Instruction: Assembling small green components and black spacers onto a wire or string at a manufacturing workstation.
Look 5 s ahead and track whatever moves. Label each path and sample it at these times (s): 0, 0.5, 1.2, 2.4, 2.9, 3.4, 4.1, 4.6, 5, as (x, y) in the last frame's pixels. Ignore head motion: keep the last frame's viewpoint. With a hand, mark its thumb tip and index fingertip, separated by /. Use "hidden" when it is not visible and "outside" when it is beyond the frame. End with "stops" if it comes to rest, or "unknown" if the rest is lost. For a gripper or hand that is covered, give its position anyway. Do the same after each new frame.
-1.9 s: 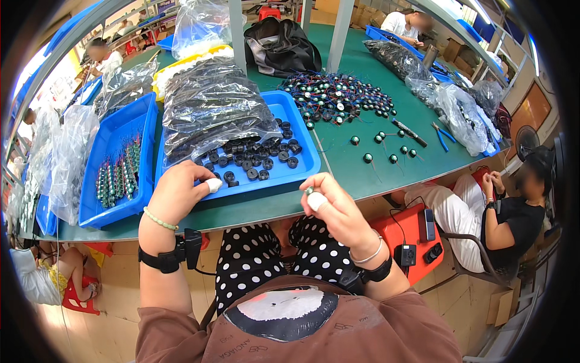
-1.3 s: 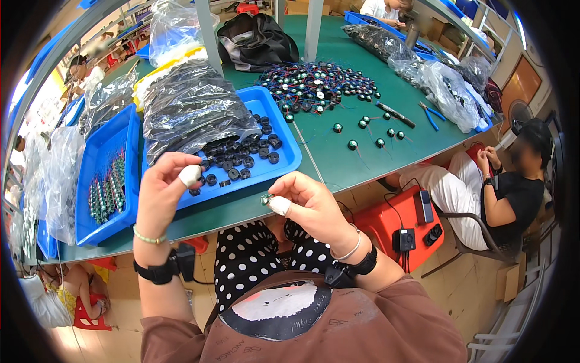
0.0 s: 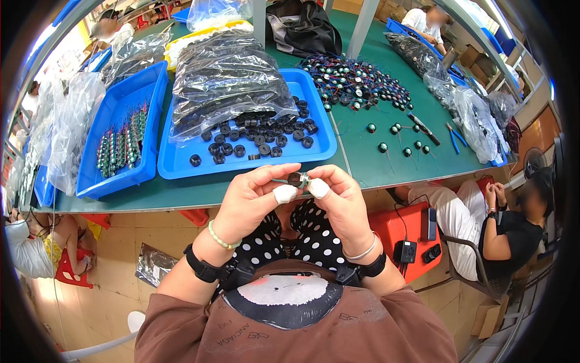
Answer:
small green wired component: (304, 181) (300, 185) (297, 184) (311, 187) (355, 152) (354, 144) stops
round black spacer: (295, 179) (295, 185) (295, 181) (309, 187) (355, 153) (354, 146) stops
small green wired component: hidden hidden hidden hidden hidden hidden (307, 177) (305, 181) (305, 190)
left hand: (292, 192)/(298, 168) (293, 198)/(293, 176) (294, 185)/(297, 170) (295, 191)/(298, 182) (250, 151)/(253, 134) (251, 154)/(252, 144) (252, 157)/(249, 154) (290, 197)/(301, 174) (291, 197)/(299, 174)
right hand: (317, 182)/(311, 177) (311, 187)/(307, 184) (306, 189)/(305, 183) (304, 192)/(304, 180) (355, 156)/(358, 149) (379, 137)/(382, 132) (317, 179)/(313, 171) (313, 183)/(309, 178) (314, 192)/(311, 193)

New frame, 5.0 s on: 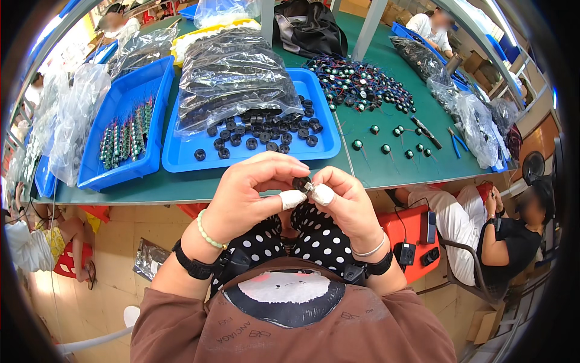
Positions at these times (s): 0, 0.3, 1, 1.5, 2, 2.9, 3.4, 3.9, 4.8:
small green wired component: (309, 187) (307, 193) (303, 185) (301, 184) (300, 165) hidden hidden hidden hidden
round black spacer: (301, 184) (303, 188) (301, 185) (301, 184) (300, 166) hidden hidden hidden hidden
black marker pen: (426, 132) (426, 132) (426, 132) (426, 132) (426, 132) (426, 132) (424, 134) (446, 132) (453, 142)
left hand: (296, 194)/(304, 172) (295, 200)/(304, 178) (294, 195)/(309, 174) (293, 186)/(310, 170) (295, 177)/(307, 152) (283, 186)/(298, 158) (323, 199)/(336, 190) (323, 202)/(335, 193) (317, 208)/(328, 198)
right hand: (318, 190)/(315, 191) (319, 194)/(316, 196) (310, 189)/(313, 190) (304, 186)/(312, 180) (317, 173)/(311, 174) (368, 80)/(370, 73) (443, 144)/(444, 138) (445, 135)/(443, 131) (454, 128)/(451, 143)

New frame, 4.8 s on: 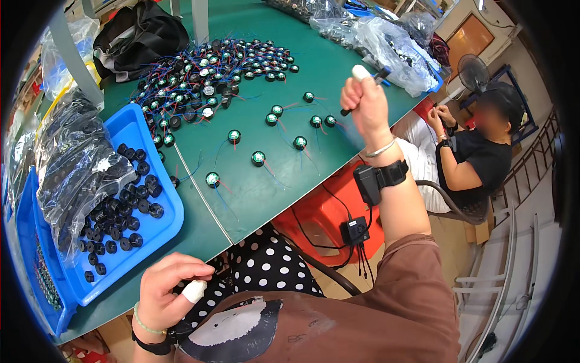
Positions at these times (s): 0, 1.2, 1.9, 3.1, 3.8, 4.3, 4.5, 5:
black marker pen: (365, 91) (383, 77) (323, 73) (343, 91) (337, 98) (327, 109) (322, 113) (359, 93)
left hand: (203, 284)/(208, 269) (200, 284)/(206, 271) (196, 288)/(202, 273) (194, 283)/(203, 267) (194, 280)/(204, 265) (190, 273)/(203, 261) stops
right hand: (361, 71)/(363, 94) (376, 58)/(375, 78) (307, 59)/(312, 77) (323, 75)/(327, 98) (325, 81)/(329, 104) (312, 90)/(321, 118) (306, 95)/(313, 122) (339, 71)/(335, 98)

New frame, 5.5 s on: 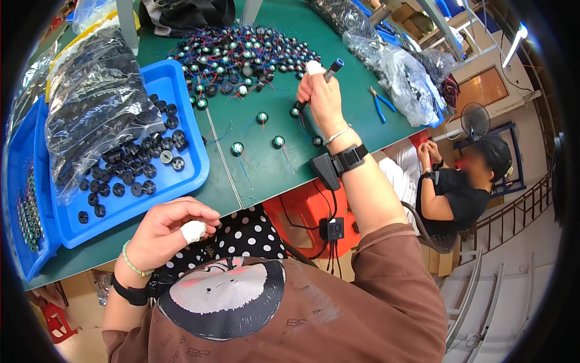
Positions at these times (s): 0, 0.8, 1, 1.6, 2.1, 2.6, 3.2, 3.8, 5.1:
black marker pen: (318, 84) (323, 90) (315, 91) (315, 84) (282, 90) (306, 94) (298, 115) (265, 117) (368, 132)
right hand: (313, 68)/(315, 87) (316, 71)/(313, 95) (307, 74)/(305, 95) (300, 66)/(301, 90) (272, 72)/(274, 95) (297, 72)/(298, 104) (284, 99)/(285, 122) (252, 94)/(247, 116) (347, 106)/(335, 123)

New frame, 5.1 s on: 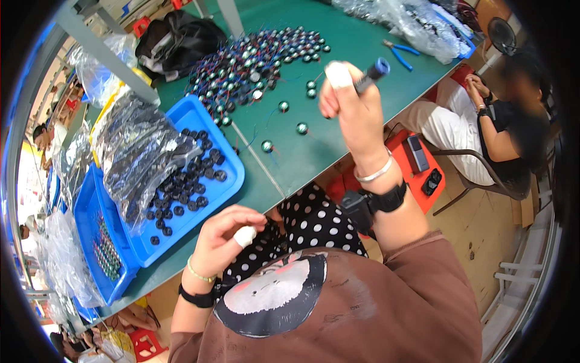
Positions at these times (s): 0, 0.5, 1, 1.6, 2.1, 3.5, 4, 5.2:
black marker pen: (357, 88) (378, 95) (328, 88) (298, 29) (330, 97) (372, 70) stops
left hand: (251, 232)/(260, 220) (258, 195)/(250, 134) (298, 140)/(283, 84) (280, 56)/(269, 35) (242, 160)/(242, 141) (153, 235)/(143, 224) (168, 209)/(148, 184) (170, 199)/(154, 174)
right hand: (337, 72)/(336, 92) (368, 110)/(373, 76) (324, 115)/(317, 68) (294, 46)/(290, 36) (328, 108)/(325, 108) (288, 162)/(278, 141) (194, 207)/(184, 187) (185, 189)/(176, 160)

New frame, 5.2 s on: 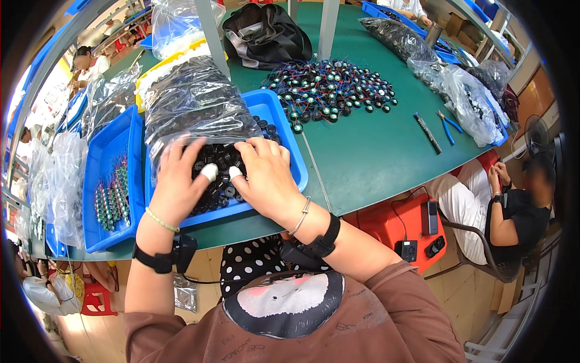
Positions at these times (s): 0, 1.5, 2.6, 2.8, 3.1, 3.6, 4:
bunch of green wired component strips: (105, 205) (105, 205) (111, 204) (110, 204) (108, 205) (79, 202) (58, 185)
left hand: (215, 175)/(208, 143) (125, 203)/(94, 188) (121, 204)/(101, 188) (124, 205)/(104, 184) (120, 207)/(100, 184) (77, 193)/(82, 189) (52, 178)/(63, 170)
right hand: (237, 171)/(240, 141) (254, 165)/(250, 145) (248, 172)/(243, 153) stops

